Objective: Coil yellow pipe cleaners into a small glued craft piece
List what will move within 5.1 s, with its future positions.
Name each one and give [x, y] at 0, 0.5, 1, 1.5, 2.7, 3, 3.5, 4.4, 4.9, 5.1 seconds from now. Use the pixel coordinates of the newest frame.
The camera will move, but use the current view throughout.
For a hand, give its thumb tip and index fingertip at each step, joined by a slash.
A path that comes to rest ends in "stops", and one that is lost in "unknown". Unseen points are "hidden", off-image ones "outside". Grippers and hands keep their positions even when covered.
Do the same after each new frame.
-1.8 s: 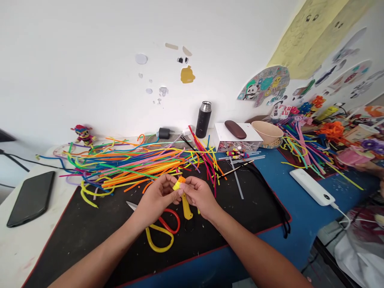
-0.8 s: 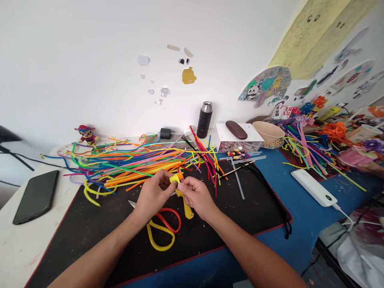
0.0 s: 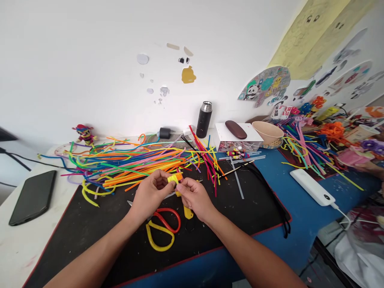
left hand: [177, 182]/[171, 180] [181, 185]/[174, 186] [180, 182]/[181, 188] [182, 184]/[181, 191] [181, 182]/[180, 191] [181, 183]/[180, 191] [181, 184]/[181, 190] [180, 185]/[175, 184] stops

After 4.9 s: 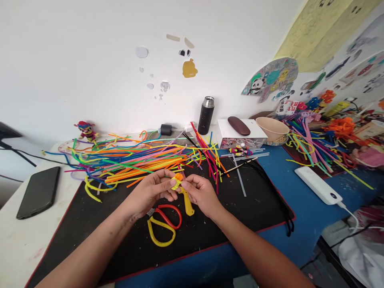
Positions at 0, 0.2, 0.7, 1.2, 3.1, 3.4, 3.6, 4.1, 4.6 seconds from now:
left hand: [178, 182]/[176, 180] [179, 183]/[174, 182] [179, 185]/[180, 178] [179, 183]/[184, 184] unknown
right hand: [182, 182]/[183, 188] [182, 182]/[184, 188] [182, 184]/[179, 183] [183, 185]/[175, 182] unknown

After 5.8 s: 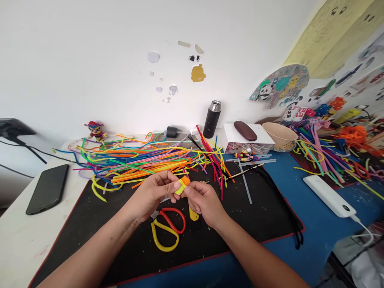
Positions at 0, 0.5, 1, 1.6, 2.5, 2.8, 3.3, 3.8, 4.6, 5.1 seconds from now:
yellow and orange coiled pipe cleaner piece: [182, 185] [183, 188] [185, 189] [185, 188] [183, 182] [185, 185] [184, 184] [185, 186] [186, 192] [188, 188]
left hand: [183, 185]/[177, 186] [182, 184]/[180, 190] [184, 185]/[183, 193] [185, 184]/[186, 193] [188, 188]/[182, 184] [187, 188]/[182, 185] [185, 185]/[182, 183] [185, 187]/[184, 188] [187, 191]/[188, 198] [188, 188]/[188, 186]
right hand: [186, 187]/[183, 198] [185, 190]/[189, 195] [187, 190]/[189, 187] [186, 189]/[187, 186] [188, 184]/[190, 188] [189, 185]/[193, 192] [189, 184]/[193, 193] [190, 185]/[194, 194] [190, 190]/[190, 188] [190, 185]/[191, 188]

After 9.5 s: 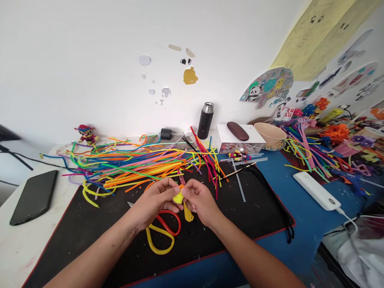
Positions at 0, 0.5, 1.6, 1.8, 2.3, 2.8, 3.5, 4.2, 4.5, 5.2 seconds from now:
yellow and orange coiled pipe cleaner piece: [178, 196] [176, 190] [178, 192] [177, 192] [177, 191] [177, 191] [175, 189] [155, 173] [154, 174] [141, 172]
yellow hot glue gun: [187, 210] [187, 210] [187, 210] [187, 210] [187, 210] [187, 210] [187, 210] [187, 210] [184, 198] [181, 197]
left hand: [183, 188]/[176, 191] [179, 184]/[175, 188] [183, 187]/[177, 189] [181, 186]/[176, 189] [180, 185]/[175, 189] [181, 185]/[177, 189] [177, 184]/[173, 187] [157, 167]/[156, 170] [156, 169]/[153, 172] [140, 165]/[141, 168]
right hand: [182, 188]/[187, 194] [186, 184]/[185, 191] [183, 187]/[184, 190] [183, 187]/[183, 189] [182, 188]/[184, 189] [181, 188]/[184, 189] [183, 186]/[183, 189] [189, 200]/[192, 198] [178, 218]/[185, 200] [189, 208]/[187, 203]

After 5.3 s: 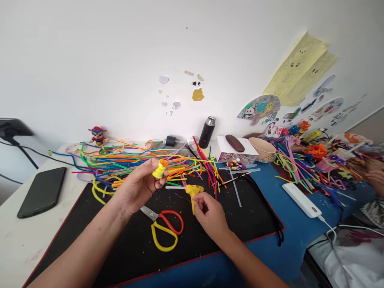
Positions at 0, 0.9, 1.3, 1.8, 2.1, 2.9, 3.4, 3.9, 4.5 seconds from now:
yellow and orange coiled pipe cleaner piece: [160, 169] [167, 175] [163, 172] [184, 188] [179, 185] [173, 183] [178, 189] [185, 193] [185, 190]
yellow hot glue gun: [194, 192] [190, 198] [195, 193] [198, 185] [193, 180] [190, 178] [195, 173] [196, 174] [193, 172]
left hand: [162, 164]/[160, 166] [170, 169]/[165, 172] [167, 166]/[164, 169] [185, 182]/[184, 185] [180, 179]/[180, 182] [174, 177]/[170, 176] [178, 182]/[173, 184] [185, 188]/[181, 189] [185, 185]/[181, 187]
right hand: [196, 203]/[194, 202] [179, 218]/[181, 216] [190, 205]/[190, 210] [199, 190]/[196, 197] [189, 196]/[187, 198] [187, 189]/[193, 191] [190, 179]/[187, 185] [189, 177]/[183, 188] [184, 178]/[180, 187]

